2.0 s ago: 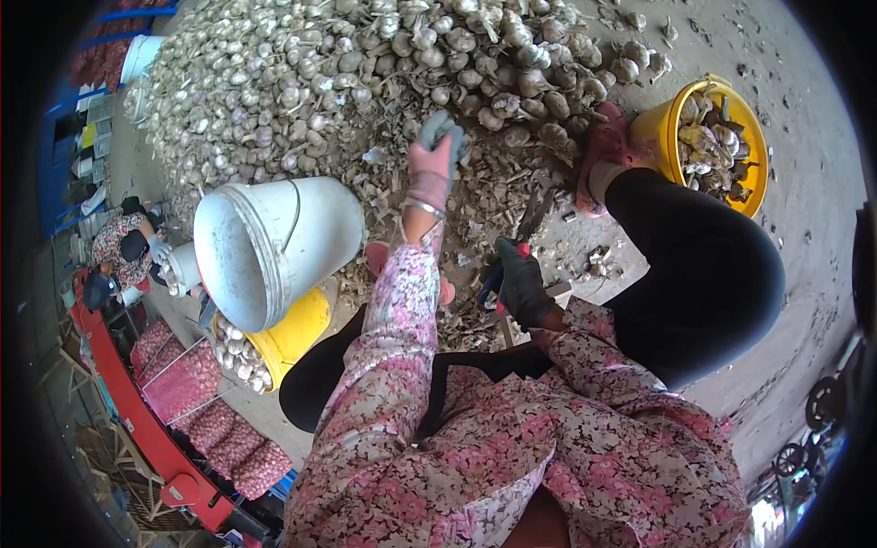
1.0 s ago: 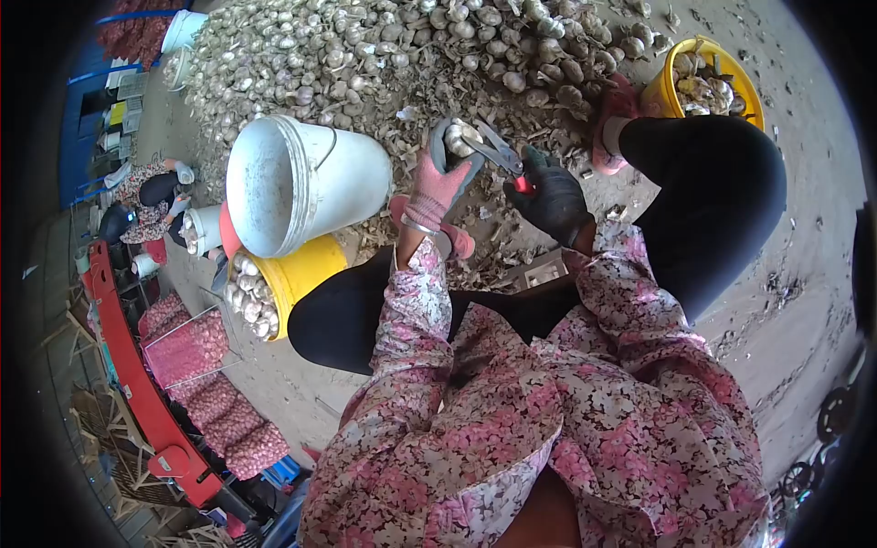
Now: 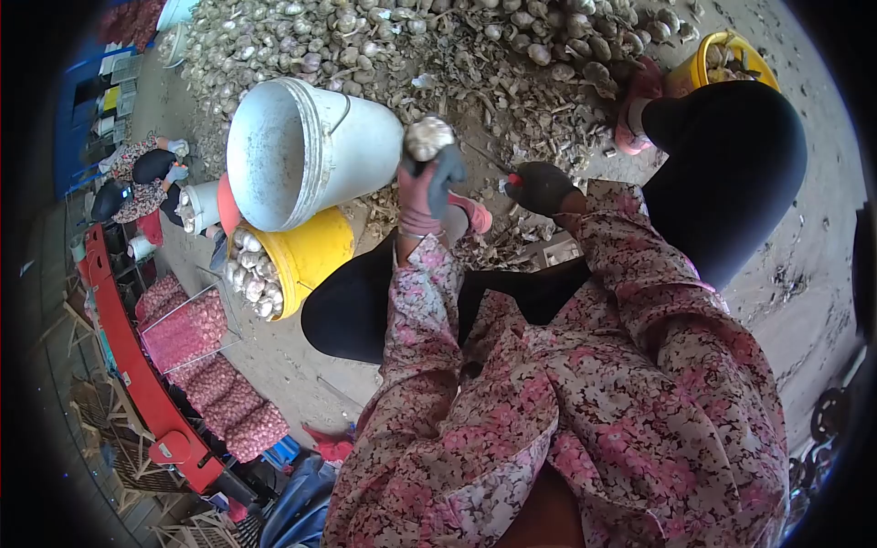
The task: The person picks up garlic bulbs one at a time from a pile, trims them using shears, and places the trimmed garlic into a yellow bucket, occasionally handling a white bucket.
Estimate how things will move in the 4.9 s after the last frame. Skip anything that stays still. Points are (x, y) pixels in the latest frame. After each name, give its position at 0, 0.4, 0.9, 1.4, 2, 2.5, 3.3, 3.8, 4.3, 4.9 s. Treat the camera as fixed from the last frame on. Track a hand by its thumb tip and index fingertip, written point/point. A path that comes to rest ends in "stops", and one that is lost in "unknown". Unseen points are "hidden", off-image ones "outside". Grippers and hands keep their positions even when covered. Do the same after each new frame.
red-handled shears: (506, 175) (581, 167) (589, 153) (551, 154) (513, 158) (524, 170) (541, 144) (552, 130) (497, 143) (511, 169)
garlic bulb: (429, 138) (279, 139) hidden hidden hidden hidden hidden hidden hidden hidden
garlic bulb: (596, 73) (596, 73) (600, 79) (503, 112) (448, 141) (488, 151) hidden hidden hidden hidden
left hand: (440, 151)/(432, 129) (505, 79)/(500, 72) (593, 66)/(589, 75) (496, 119)/(507, 117) (476, 147)/(444, 128) (509, 160)/(480, 142) outside/(445, 2) outside (473, 137)/(452, 118) (424, 154)/(452, 133)
right hand: (510, 188)/(523, 185) (570, 152)/(552, 167) (572, 147)/(563, 149) (533, 165)/(531, 172) (513, 175)/(520, 131) (529, 182)/(533, 162) (524, 140)/(522, 149) (532, 124)/(525, 133) (500, 156)/(508, 124) (509, 185)/(519, 150)

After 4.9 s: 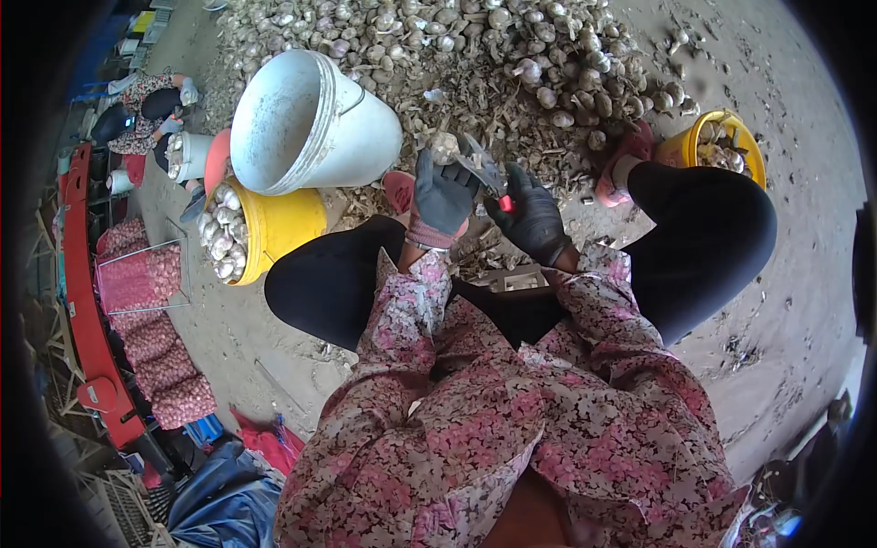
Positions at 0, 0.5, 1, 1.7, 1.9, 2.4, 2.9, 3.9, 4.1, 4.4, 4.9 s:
red-handled shears: (497, 186) (501, 190) (522, 178) (544, 135) (525, 141) (517, 192) (528, 191) (549, 154) (537, 151) (525, 183) (544, 197)
garlic bulb: (444, 148) (474, 154) (336, 102) hidden hidden hidden hidden hidden hidden hidden hidden
garlic bulb: (528, 71) (528, 71) (528, 71) (507, 83) (493, 113) (489, 160) (491, 174) hidden hidden hidden hidden
garlic bulb: hidden hidden hidden hidden (518, 116) (518, 116) (518, 116) (510, 110) (505, 122) (498, 146) (354, 112)
left hand: (424, 152)/(454, 141) (455, 159)/(472, 152) (368, 105)/(385, 82) (516, 92)/(509, 79) (502, 132)/(487, 102) (505, 178)/(490, 147) (487, 191)/(485, 161) (514, 120)/(507, 107) (509, 136)/(503, 122) (490, 159)/(483, 135) (369, 120)/(373, 100)
right hand: (492, 200)/(509, 172) (502, 201)/(510, 190) (504, 176)/(503, 185) (532, 144)/(554, 136) (524, 160)/(549, 134) (517, 209)/(528, 192) (527, 199)/(530, 200) (535, 159)/(546, 160) (534, 163)/(555, 150) (520, 200)/(531, 188) (523, 199)/(520, 210)

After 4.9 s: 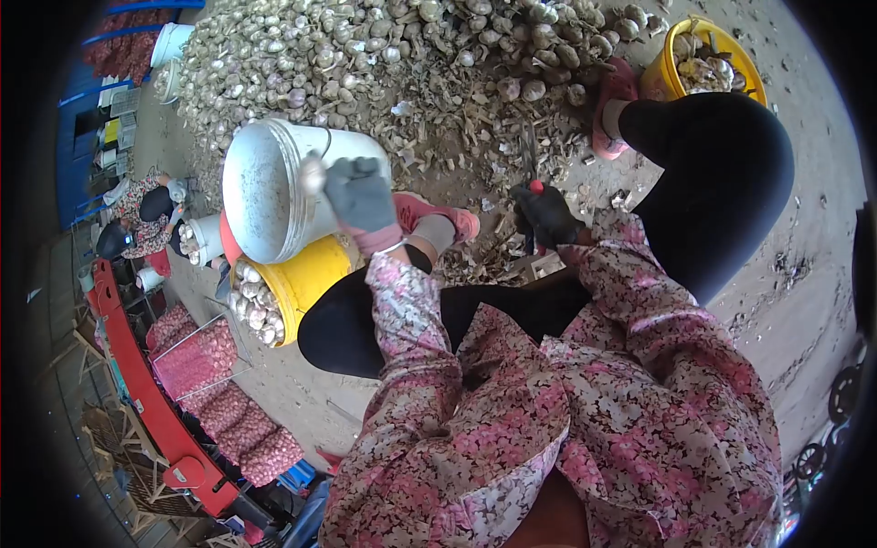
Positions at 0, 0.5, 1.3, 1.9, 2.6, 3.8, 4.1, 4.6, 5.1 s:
red-handled shears: (534, 179) (550, 159) (514, 173) (542, 166) (533, 127) (557, 164) (554, 160) (567, 155) (549, 126)
garlic bulb: (508, 89) (508, 86) (475, 138) (268, 170) hidden hidden hidden hidden hidden
garlic bulb: (465, 58) (465, 58) (465, 58) (465, 58) (473, 74) hidden hidden hidden hidden
left hand: (329, 175)/(326, 154) (517, 97)/(510, 71) (476, 146)/(465, 125) (300, 163)/(317, 111) (473, 79)/(466, 66) (473, 96)/(472, 96) (543, 90)/(518, 89) (518, 97)/(497, 95) (528, 99)/(519, 95)
right hand: (513, 189)/(515, 201) (528, 151)/(522, 159) (510, 191)/(518, 178) (519, 164)/(517, 174) (520, 137)/(533, 133) (535, 156)/(530, 163) (530, 151)/(531, 155) (546, 148)/(547, 156) (534, 132)/(553, 128)

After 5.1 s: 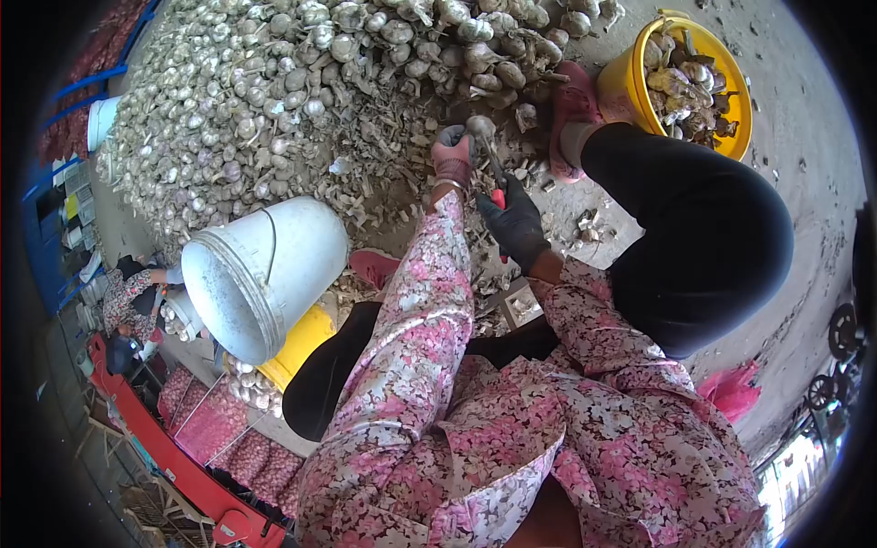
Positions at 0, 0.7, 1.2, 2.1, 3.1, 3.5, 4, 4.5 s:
red-handled shears: (497, 181) (535, 200) (493, 184) (460, 267) (436, 277) (447, 260) (478, 236) (486, 210)
garlic bulb: (480, 127) (455, 139) (433, 151) (408, 271) (383, 279) (407, 261) (243, 354) hidden
left hand: (472, 134)/(460, 128) (528, 133)/(505, 109) (436, 159)/(437, 155) (430, 270)/(406, 251) (387, 280)/(378, 255) (398, 262)/(407, 246) (263, 266)/(261, 232) (465, 61)/(446, 87)
right hand: (482, 194)/(503, 180) (516, 189)/(508, 193) (481, 200)/(499, 181) (473, 283)/(474, 266) (432, 299)/(441, 303) (433, 282)/(438, 267) (458, 242)/(453, 251) (462, 212)/(461, 221)

